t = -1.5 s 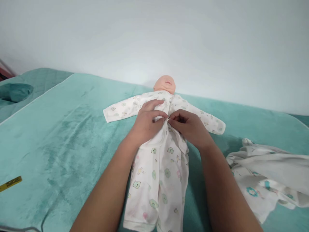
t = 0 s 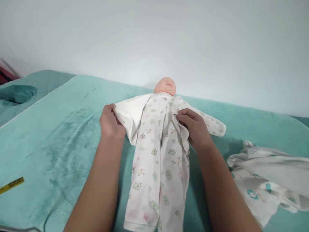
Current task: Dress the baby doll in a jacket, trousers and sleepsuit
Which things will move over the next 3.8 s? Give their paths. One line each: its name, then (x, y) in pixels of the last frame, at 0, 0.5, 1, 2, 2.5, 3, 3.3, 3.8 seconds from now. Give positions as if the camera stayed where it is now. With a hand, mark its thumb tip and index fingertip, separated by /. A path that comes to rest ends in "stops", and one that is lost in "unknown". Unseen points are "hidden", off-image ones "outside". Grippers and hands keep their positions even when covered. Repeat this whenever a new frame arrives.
white patterned baby jacket: (142, 110) (139, 110) (142, 108) (140, 110) (136, 112) (136, 119) stops
right hand: (176, 116)/(179, 119) (178, 114)/(181, 120) (179, 112)/(184, 122) (228, 137)/(230, 145) (208, 131)/(211, 129) (141, 105)/(141, 107) (148, 110)/(143, 107) (135, 108)/(134, 105)

